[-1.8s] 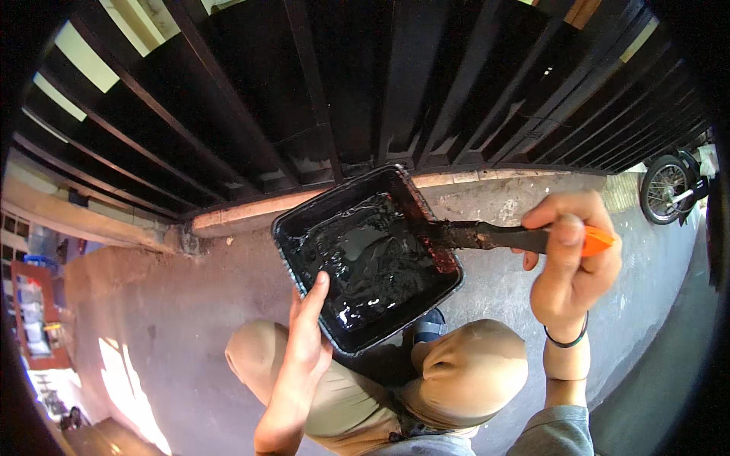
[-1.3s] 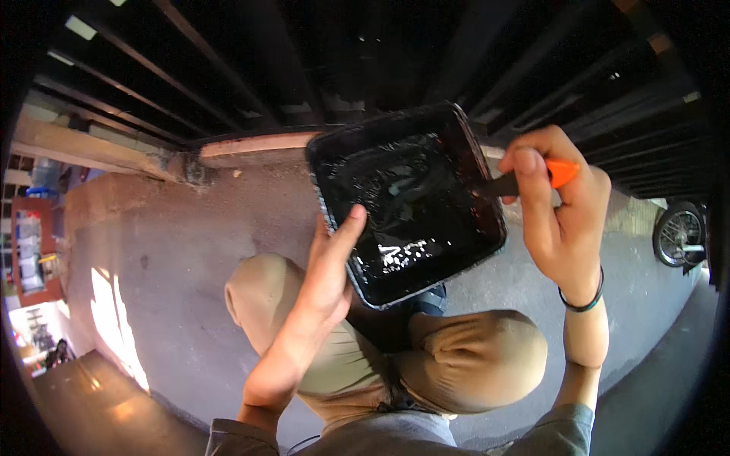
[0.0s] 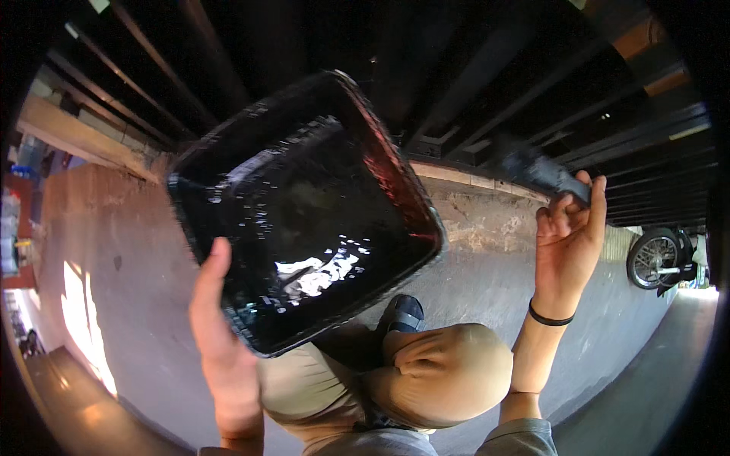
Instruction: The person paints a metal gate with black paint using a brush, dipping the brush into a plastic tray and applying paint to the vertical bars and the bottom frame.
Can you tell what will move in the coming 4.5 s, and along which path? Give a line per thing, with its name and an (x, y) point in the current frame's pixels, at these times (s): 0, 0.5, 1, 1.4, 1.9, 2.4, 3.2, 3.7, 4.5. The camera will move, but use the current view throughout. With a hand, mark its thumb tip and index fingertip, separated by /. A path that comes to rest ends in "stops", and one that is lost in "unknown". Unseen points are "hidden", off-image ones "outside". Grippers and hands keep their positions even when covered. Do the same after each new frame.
black plastic paint tray: (306, 214) (154, 249) (162, 246) (165, 245) (162, 246) (139, 250) (136, 250) (128, 249) (143, 244)
paintbrush with black and orange handle: (550, 178) (464, 181) (456, 170) (454, 164) (443, 170) (453, 156) (445, 172) (467, 164) (441, 175)
left hand: (235, 267)/(224, 228) (170, 325)/(110, 292) (177, 320)/(113, 287) (182, 321)/(118, 286) (173, 322)/(125, 286) (150, 318)/(96, 286) (153, 314)/(91, 285) (134, 311)/(88, 287) (111, 298)/(108, 277)
right hand: (607, 188)/(580, 172) (466, 187)/(469, 172) (454, 175)/(453, 159) (451, 170)/(450, 155) (442, 172)/(441, 157) (445, 160)/(451, 147) (436, 177)/(443, 161) (458, 166)/(466, 151) (432, 182)/(444, 166)

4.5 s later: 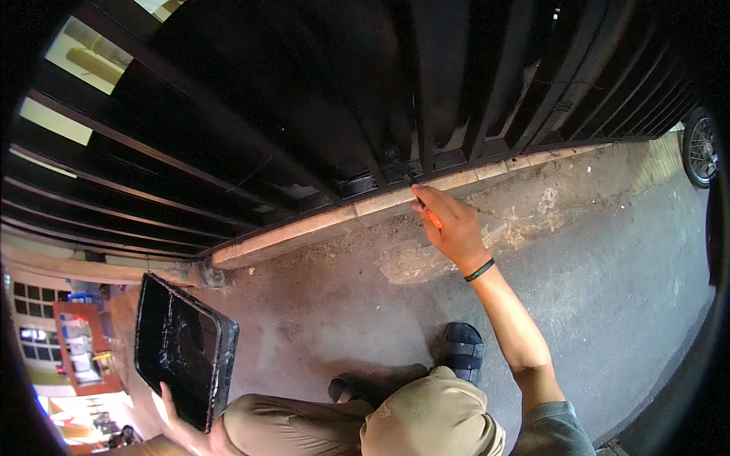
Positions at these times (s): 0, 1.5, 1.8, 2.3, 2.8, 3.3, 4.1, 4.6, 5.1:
black plastic paint tray: (184, 349) (185, 354) (187, 354) (191, 353) (194, 353) (204, 350) (198, 348) (205, 348) (192, 352)
paintbrush with black and orange handle: (419, 198) (414, 193) (416, 192) (425, 167) (412, 184) (387, 188) (381, 193) (389, 167) (409, 178)
left hand: (166, 391)/(164, 377) (159, 393)/(167, 377) (164, 397)/(166, 383) (161, 392)/(171, 375) (165, 395)/(177, 375) (168, 396)/(174, 377) (205, 407)/(168, 386) (171, 390)/(179, 376) (202, 401)/(166, 388)
right hand: (415, 209)/(415, 188) (410, 198)/(411, 185) (414, 198)/(414, 186) (426, 172)/(423, 159) (413, 201)/(412, 186) (391, 193)/(394, 182) (388, 198)/(394, 194) (395, 175)/(398, 163) (407, 195)/(405, 178)

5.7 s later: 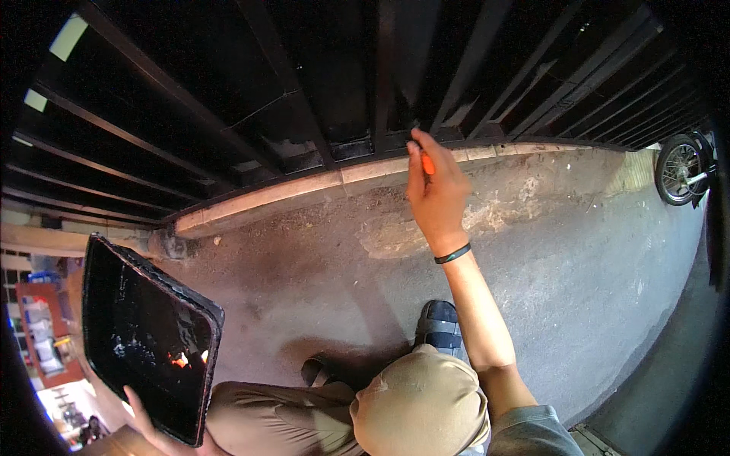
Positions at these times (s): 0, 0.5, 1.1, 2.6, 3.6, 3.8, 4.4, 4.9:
paintbrush with black and orange handle: (420, 144) (425, 164) (431, 156) (437, 136) (493, 157) (492, 147) (494, 143) (451, 170)
left hand: (182, 397)/(125, 387) (177, 401)/(126, 387) (143, 395)/(118, 380) (191, 400)/(130, 388) (209, 411)/(136, 387) (187, 408)/(128, 386) (158, 393)/(116, 373) (131, 387)/(135, 355)
right hand: (411, 151)/(419, 132) (426, 177)/(432, 162) (432, 165)/(432, 153) (440, 128)/(442, 134) (504, 157)/(495, 158) (490, 139)/(488, 143) (489, 140)/(492, 134) (460, 175)/(460, 161)

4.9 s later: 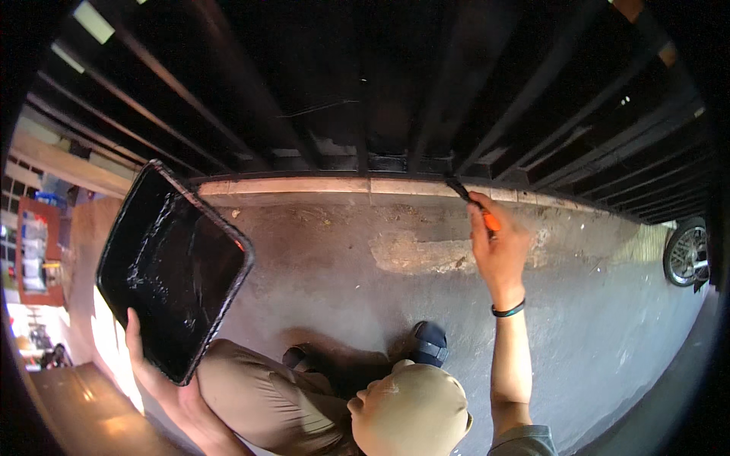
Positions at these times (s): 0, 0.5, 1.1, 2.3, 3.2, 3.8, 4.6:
black plastic paint tray: (173, 271) (174, 268) (159, 287) (164, 273) (150, 275) (151, 276) (157, 271)
paintbrush with black and orange handle: (470, 199) (488, 193) (409, 172) (96, 282) (112, 251) (133, 244) (149, 247)
left hand: (127, 313)/(141, 286) (140, 305)/(156, 282) (135, 325)/(149, 303) (145, 293)/(163, 278) (134, 293)/(149, 277) (136, 295)/(147, 277) (139, 293)/(155, 277)
right hand: (477, 206)/(480, 193) (512, 199)/(501, 192) (447, 170)/(441, 155) (73, 281)/(85, 262) (93, 230)/(108, 232) (119, 231)/(131, 225) (137, 234)/(147, 229)

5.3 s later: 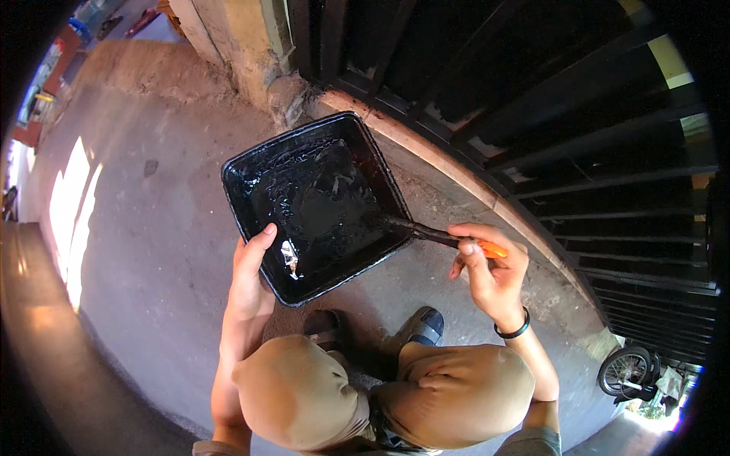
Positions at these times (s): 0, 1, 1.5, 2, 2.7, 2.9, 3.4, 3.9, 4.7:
black plastic paint tray: (316, 207) (272, 219) (269, 220) (264, 231) (251, 238) (251, 237) (251, 239) (244, 243) (240, 244)
paintbrush with black and orange handle: (437, 235) (456, 145) (458, 140) (456, 129) (459, 118) (474, 128) (465, 136) (452, 126) (454, 120)
left hand: (266, 225)/(283, 211) (219, 248)/(238, 234) (218, 251)/(233, 233) (213, 261)/(233, 245) (195, 271)/(212, 258) (197, 270)/(213, 256) (196, 274)/(215, 256) (189, 279)/(209, 262) (187, 284)/(205, 263)
right hand: (461, 240)/(453, 227) (460, 149)/(459, 134) (460, 144)/(461, 130) (456, 130)/(457, 120) (461, 123)/(462, 111) (470, 131)/(473, 119) (467, 139)/(470, 125) (450, 130)/(453, 121) (452, 122)/(454, 115)

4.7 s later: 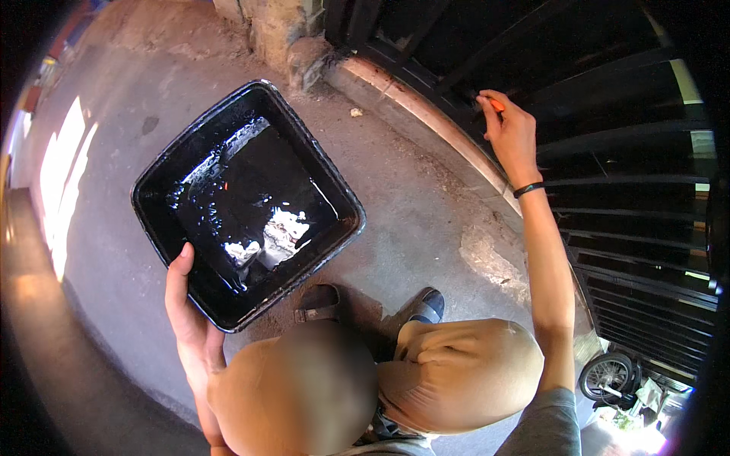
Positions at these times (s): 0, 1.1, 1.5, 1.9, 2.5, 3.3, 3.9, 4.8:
black plastic paint tray: (246, 205) (251, 201) (253, 199) (250, 201) (255, 198) (250, 199) (248, 201) (196, 181)
paintbrush with black and orange handle: (482, 100) (490, 87) (485, 88) (510, 70) (500, 77) (502, 103) (475, 87) (515, 157)
left hand: (182, 248)/(204, 225) (185, 240)/(208, 221) (186, 241)/(207, 220) (183, 241)/(205, 222) (186, 241)/(207, 220) (183, 241)/(204, 220) (181, 244)/(202, 225) (135, 233)/(149, 208)
right hand: (481, 102)/(482, 96) (485, 89)/(492, 86) (481, 92)/(486, 89) (500, 76)/(507, 72) (496, 86)/(503, 80) (504, 107)/(504, 98) (471, 89)/(476, 88) (513, 169)/(519, 157)

